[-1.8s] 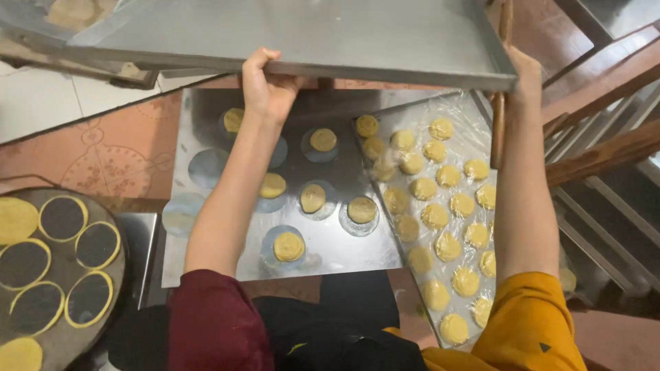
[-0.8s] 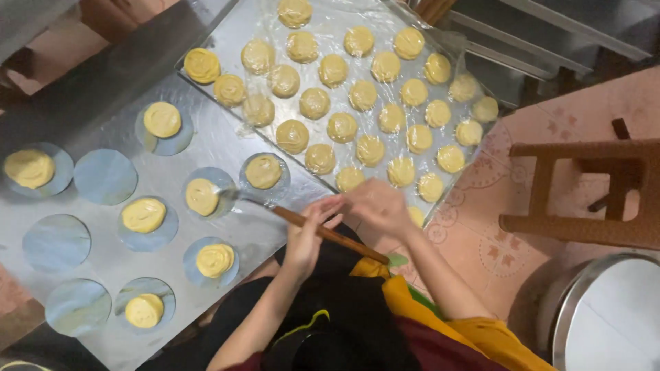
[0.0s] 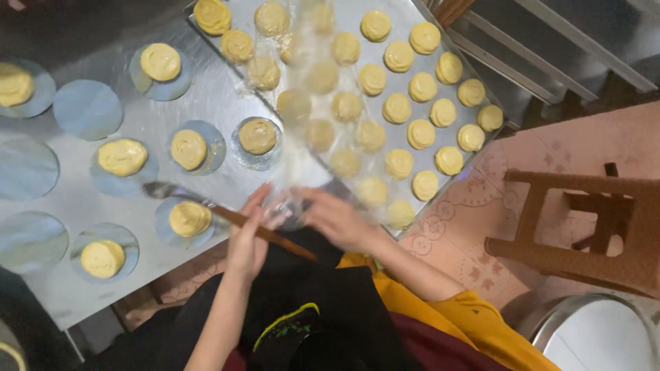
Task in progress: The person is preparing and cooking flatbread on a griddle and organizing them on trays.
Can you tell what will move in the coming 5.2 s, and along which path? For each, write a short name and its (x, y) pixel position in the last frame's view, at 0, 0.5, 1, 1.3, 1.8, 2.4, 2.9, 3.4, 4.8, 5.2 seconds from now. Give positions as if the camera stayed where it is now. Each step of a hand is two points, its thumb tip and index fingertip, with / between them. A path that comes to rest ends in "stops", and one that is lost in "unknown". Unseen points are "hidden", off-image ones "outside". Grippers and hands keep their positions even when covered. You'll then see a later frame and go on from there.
metal spatula with wooden handle: (229, 215) (260, 157) (466, 52) (496, 82) (444, 74) (478, 112) (456, 141) (440, 83) (392, 60) (362, 132)
clear plastic sheet: (315, 113) (297, 120) (298, 118) outside hidden hidden hidden hidden hidden hidden
yellow dough coil: hidden hidden hidden hidden hidden hidden hidden hidden (282, 37) (244, 86)
yellow dough coil: hidden hidden hidden hidden hidden hidden hidden hidden (265, 43) (221, 90)
yellow dough coil: hidden hidden hidden hidden hidden hidden hidden hidden (248, 46) (193, 91)
left hand: (256, 208)/(265, 188) (306, 204)/(298, 160) (313, 196)/(314, 194) outside unknown
right hand: (308, 221)/(309, 220) (312, 234)/(309, 216) (404, 159)/(407, 154) (433, 163)/(436, 160) (407, 152)/(409, 148) (460, 165)/(464, 154) (481, 158)/(475, 140) (474, 86)/(462, 75) (425, 90)/(424, 77) (374, 154)/(377, 136)

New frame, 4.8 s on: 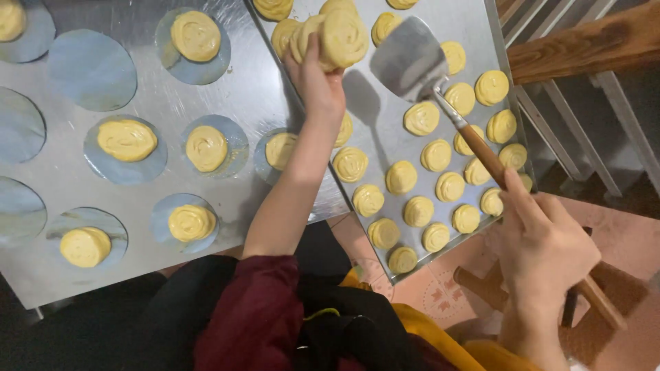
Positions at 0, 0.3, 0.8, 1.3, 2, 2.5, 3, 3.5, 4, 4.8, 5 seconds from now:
metal spatula with wooden handle: (474, 141) (402, 181) (351, 218) (351, 218) (351, 218) (351, 218) outside outside outside outside outside
yellow dough coil: (343, 39) (294, 100) (141, 131) (57, 95) stops
yellow dough coil: (322, 39) (264, 96) (110, 293) (72, 236) outside stops
yellow dough coil: (304, 43) (235, 99) (70, 322) outside outside outside stops
left hand: (315, 37)/(288, 26) (265, 111)/(231, 86) (61, 340)/(56, 317) outside (9, 208)/outside outside outside outside outside outside outside
right hand: (499, 188)/(504, 175) (409, 209)/(415, 188) (151, 131)/(114, 128) (48, 194)/(25, 232) (160, 162)/(156, 114) unknown

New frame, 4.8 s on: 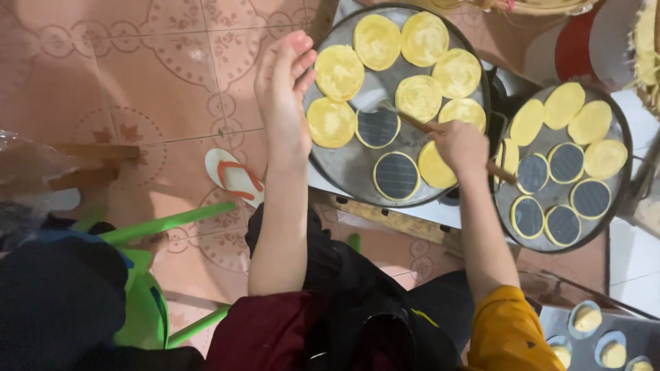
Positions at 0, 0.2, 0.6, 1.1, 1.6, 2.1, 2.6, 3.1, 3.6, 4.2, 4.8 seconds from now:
metal spatula with wooden handle: (425, 127) (408, 117) (527, 158) (485, 186) (498, 168) (486, 152) (485, 116) (494, 144) (491, 161) (482, 172) (485, 170)
round yellow flatbread: (339, 72) (344, 48) hidden hidden hidden hidden hidden hidden hidden hidden hidden
round yellow flatbread: (463, 115) (463, 115) (463, 115) (463, 115) (463, 115) (456, 70) (456, 57) (474, 77) (495, 98) (490, 93) (488, 91)
round yellow flatbread: (457, 73) (457, 73) (457, 73) (457, 73) (457, 73) (463, 32) (470, 28) stops
left hand: (283, 46)/(296, 35) (272, 26)/(287, 18) (283, 15)/(295, 8) (364, 20)/(374, 20) (377, 24)/(386, 25) (356, 21)/(368, 21) (385, 37)/(390, 39) (393, 42)/(397, 42) (405, 45)/(407, 45) (407, 54)/(408, 49) (405, 57)/(406, 51)
right hand: (426, 133)/(428, 127) (426, 125)/(425, 116) (540, 158)/(548, 172) (497, 193)/(501, 198) (517, 177)/(516, 186) (492, 156)/(493, 160) (488, 131)/(495, 122) (498, 165)/(506, 156) (500, 199)/(502, 183) (493, 185)/(492, 192) (478, 197)/(487, 185)

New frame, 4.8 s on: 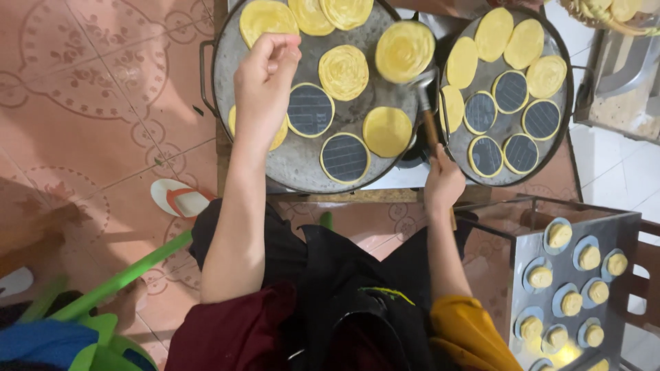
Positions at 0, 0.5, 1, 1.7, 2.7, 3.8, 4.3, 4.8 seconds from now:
metal spatula with wooden handle: (431, 129) (443, 107) (443, 113) (403, 44) (405, 58) (386, 150) (322, 147) (338, 114)
round yellow flatbread: (404, 52) (392, 57) (394, 68) (399, 78) stops
round yellow flatbread: (346, 7) (346, 7) (346, 7) outside (375, 30) stops
round yellow flatbread: (309, 12) (309, 12) (309, 12) (309, 12) (318, 7) (327, 15) stops
round yellow flatbread: (272, 130) (272, 130) (272, 130) (272, 130) (272, 130) (272, 130) (259, 91) (250, 71)
left hand: (293, 48)/(294, 41) (290, 49)/(290, 43) (282, 50)/(281, 42) (275, 50)/(274, 40) (268, 52)/(266, 39) (232, 70)/(228, 58) (220, 76)/(215, 64) (232, 76)/(231, 69)
right hand: (431, 158)/(436, 144) (453, 128)/(450, 113) (465, 137)/(458, 117) (424, 70)/(417, 49) (426, 83)/(420, 71) (437, 162)/(420, 150) (354, 191)/(339, 173) (371, 151)/(366, 133)

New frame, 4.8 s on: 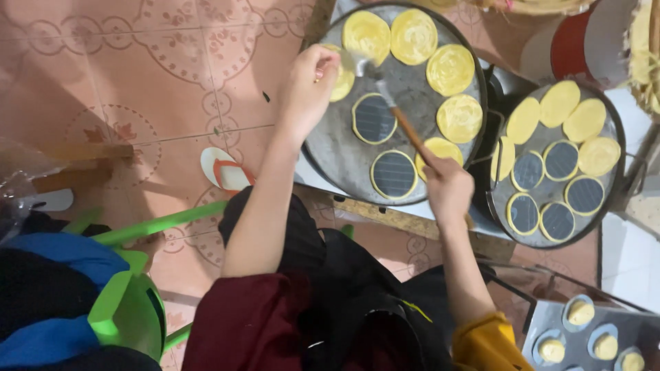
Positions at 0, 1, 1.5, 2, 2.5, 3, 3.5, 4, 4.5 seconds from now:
metal spatula with wooden handle: (407, 129) (460, 215) (440, 197) (436, 185) (430, 176) (396, 197) (394, 186) (410, 195) (532, 253)
round yellow flatbread: (374, 118) (374, 118) (374, 118) (374, 118) (374, 118) (341, 145) (340, 139) (332, 125) (330, 124)
blue plastic disc: (374, 118) (365, 109) (360, 121) (352, 120) (297, 112) (227, 93) (240, 89) (273, 87) (457, 272)
left hand: (339, 67)/(338, 62) (363, 128)/(362, 128) (370, 133)/(367, 131) (356, 130)/(354, 131) (287, 133)/(288, 134) (206, 122)/(212, 127) (215, 118)/(220, 123) (240, 111)/(243, 120) (452, 251)/(451, 249)
right hand: (428, 171)/(429, 153) (458, 250)/(465, 233) (441, 228)/(443, 212) (447, 210)/(446, 194) (448, 191)/(442, 176) (416, 232)/(412, 214) (409, 200)/(406, 183) (426, 215)/(425, 197) (492, 286)/(485, 285)

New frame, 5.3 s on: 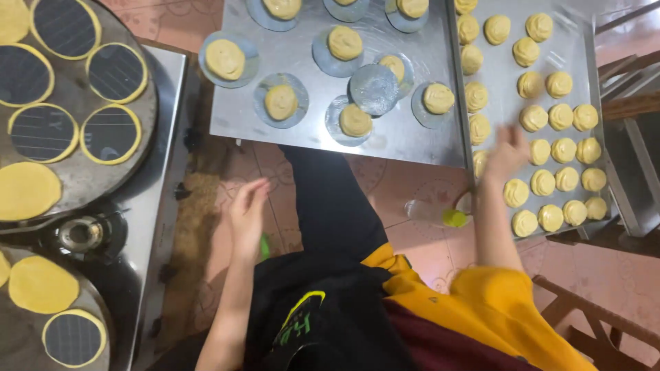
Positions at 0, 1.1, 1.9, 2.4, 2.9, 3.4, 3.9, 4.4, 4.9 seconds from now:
blue plastic disc with dough coil: (352, 121) (351, 146) (49, 340) (25, 361) outside outside outside outside outside
blue plastic disc with dough coil: (280, 101) (280, 101) (286, 111) outside outside outside outside outside outside
left hand: (265, 188)/(266, 180) (327, 144)/(327, 138) (38, 368)/(36, 360) outside outside outside outside outside outside
right hand: (500, 126)/(505, 124) (387, 92)/(378, 98) (272, 121)/(282, 67) outside (69, 351)/outside (15, 363)/outside outside outside outside

